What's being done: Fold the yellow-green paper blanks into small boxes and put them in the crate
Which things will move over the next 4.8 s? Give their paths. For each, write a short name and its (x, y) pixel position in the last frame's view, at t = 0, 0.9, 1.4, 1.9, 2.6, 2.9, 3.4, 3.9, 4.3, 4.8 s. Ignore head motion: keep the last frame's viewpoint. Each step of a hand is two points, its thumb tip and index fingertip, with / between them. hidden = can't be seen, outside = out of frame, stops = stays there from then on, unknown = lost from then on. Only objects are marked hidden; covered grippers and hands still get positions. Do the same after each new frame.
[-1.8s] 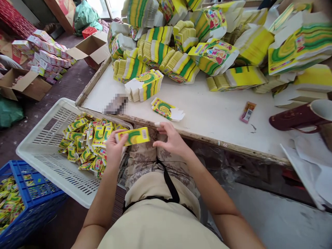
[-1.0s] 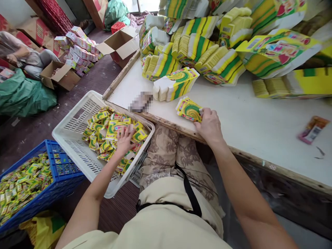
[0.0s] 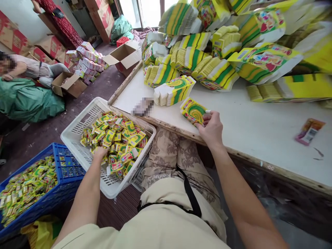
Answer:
yellow-green paper box: (195, 113) (166, 135) (182, 141) (182, 146) (180, 151) (180, 145) (183, 143) (176, 141) hidden hidden
yellow-green paper box: hidden (200, 116) (200, 116) (200, 116) (200, 116) (200, 116) (200, 116) (200, 116) (194, 111) (192, 112)
left hand: (112, 148)/(107, 148) (162, 128)/(171, 132) (176, 141)/(179, 138) (190, 162)/(184, 141) (182, 157)/(180, 140) (178, 154)/(175, 141) (181, 151)/(178, 137) (167, 138)/(160, 133) (130, 131)/(124, 127) (160, 139)/(158, 136)
right hand: (195, 122)/(205, 113) (172, 157)/(177, 153) (195, 145)/(199, 150) (190, 148)/(194, 133) (182, 153)/(176, 139) (185, 152)/(180, 141) (184, 150)/(185, 145) (178, 150)/(187, 134) (198, 121)/(200, 115) (202, 121)/(200, 114)

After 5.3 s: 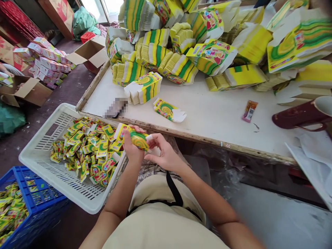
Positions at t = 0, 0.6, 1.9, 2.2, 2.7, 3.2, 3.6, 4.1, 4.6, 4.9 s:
yellow-green paper box: (134, 138) (137, 144) (154, 157) (154, 151) (152, 145) (153, 147) (149, 138) (151, 139) hidden hidden
yellow-green paper box: (169, 111) (169, 111) (169, 111) (169, 111) (169, 111) (169, 111) (169, 111) (169, 111) (164, 109) (162, 109)
left hand: (124, 129)/(137, 126) (142, 140)/(135, 133) (158, 158)/(157, 145) (155, 154)/(149, 137) (153, 152)/(151, 139) (153, 153)/(152, 140) (143, 140)/(137, 134) (145, 141)/(140, 137) unknown
right hand: (143, 155)/(147, 141) (143, 159)/(146, 150) (154, 147)/(147, 137) (156, 148)/(146, 138) (157, 152)/(152, 149) (157, 154)/(155, 151) (157, 146)/(157, 141) (157, 146)/(159, 134) (166, 115)/(169, 109) (171, 116)/(171, 110)

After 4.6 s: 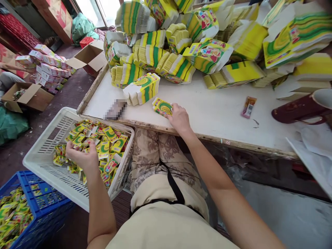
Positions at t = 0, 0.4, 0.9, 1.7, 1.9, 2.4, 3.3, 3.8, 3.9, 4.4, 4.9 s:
yellow-green paper box: (164, 108) (161, 108) (131, 142) (152, 145) (154, 141) (157, 153) (154, 142) (151, 142) (141, 138) hidden hidden
yellow-green paper box: hidden hidden (168, 110) (168, 110) (168, 110) (168, 110) (168, 110) (168, 110) (168, 110) (162, 106) (141, 137)
right hand: (166, 114)/(169, 108) (170, 115)/(170, 109) (143, 162)/(146, 145) (159, 144)/(154, 141) (162, 142)/(161, 123) (157, 145)/(151, 134) (158, 148)/(155, 144) (155, 146)/(156, 130) (153, 143)/(155, 126) (169, 116)/(169, 110) (153, 140)/(158, 132)

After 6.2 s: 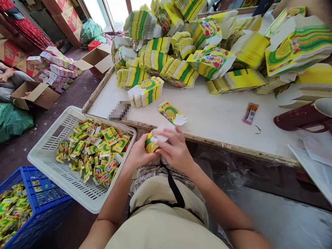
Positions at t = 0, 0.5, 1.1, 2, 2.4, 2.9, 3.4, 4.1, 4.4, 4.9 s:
yellow-green paper box: (153, 142) (157, 150) (155, 142) (153, 142) hidden hidden hidden hidden hidden hidden
yellow-green paper box: (172, 113) (172, 113) (172, 113) (172, 113) (167, 111) (162, 112) (144, 136) (155, 146) (159, 142) (155, 143)
left hand: (158, 153)/(154, 135) (162, 154)/(158, 139) (155, 150)/(150, 138) (153, 150)/(149, 137) (106, 143)/(97, 138) (155, 143)/(149, 129) (139, 137)/(142, 127) (160, 156)/(156, 137) (160, 152)/(154, 134) (158, 154)/(157, 142)
right hand: (157, 148)/(152, 141) (158, 144)/(151, 133) (160, 145)/(154, 134) (155, 148)/(156, 131) (171, 121)/(173, 115) (163, 122)/(173, 115) (148, 151)/(153, 142) (158, 148)/(154, 138) (163, 139)/(155, 128) (149, 152)/(149, 134)

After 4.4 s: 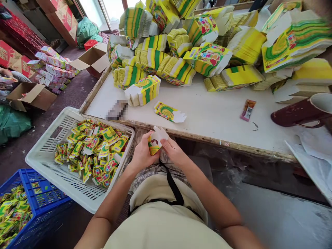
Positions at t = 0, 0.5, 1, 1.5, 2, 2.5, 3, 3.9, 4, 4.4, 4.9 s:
yellow-green paper box: (156, 142) (153, 143) (152, 146) (154, 147) (108, 136) (105, 138) stops
yellow-green paper box: (169, 112) (169, 112) (169, 112) (169, 112) (164, 110) (162, 108) (162, 109) (135, 139) (143, 136) (154, 139) (155, 141)
left hand: (158, 151)/(153, 134) (157, 153)/(156, 141) (151, 153)/(150, 140) (155, 155)/(155, 141) (122, 141)/(105, 129) (143, 146)/(141, 137) (151, 149)/(149, 140) (128, 136)/(146, 128) (140, 138)/(148, 130) (141, 146)/(140, 125) (158, 152)/(152, 133)
right hand: (161, 138)/(153, 128) (148, 152)/(147, 133) (158, 150)/(151, 148) (157, 155)/(153, 150) (169, 119)/(171, 112) (172, 118)/(169, 112) (172, 118)/(168, 110) (143, 154)/(146, 142) (147, 148)/(152, 139) (164, 136)/(160, 141) (162, 136)/(154, 127)

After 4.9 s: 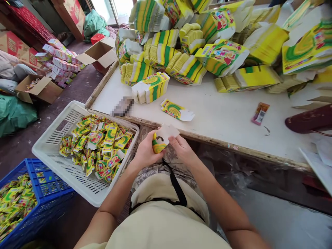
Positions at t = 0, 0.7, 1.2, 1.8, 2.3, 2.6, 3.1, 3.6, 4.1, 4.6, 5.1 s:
yellow-green paper box: (162, 139) (157, 141) (158, 144) (159, 137) (159, 137) (118, 133) (116, 129) stops
yellow-green paper box: (176, 111) (176, 111) (176, 111) (176, 111) (176, 111) (176, 111) (169, 109) (154, 129) (149, 135) (145, 132) (146, 133)
left hand: (163, 150)/(158, 132) (161, 150)/(158, 136) (161, 152)/(159, 136) (155, 142)/(145, 130) (154, 137)/(150, 131) (114, 133)/(112, 130) (135, 137)/(133, 131) (147, 124)/(155, 118) (139, 134)/(149, 121) (134, 130)/(144, 117) (136, 129)/(149, 121)
right hand: (169, 135)/(161, 125) (154, 149)/(152, 130) (161, 152)/(154, 151) (164, 145)/(162, 139) (164, 145)/(165, 133) (166, 123)/(169, 115) (176, 114)/(177, 110) (155, 142)/(160, 134) (152, 146)/(160, 136) (154, 147)/(159, 132) (152, 150)/(155, 132)

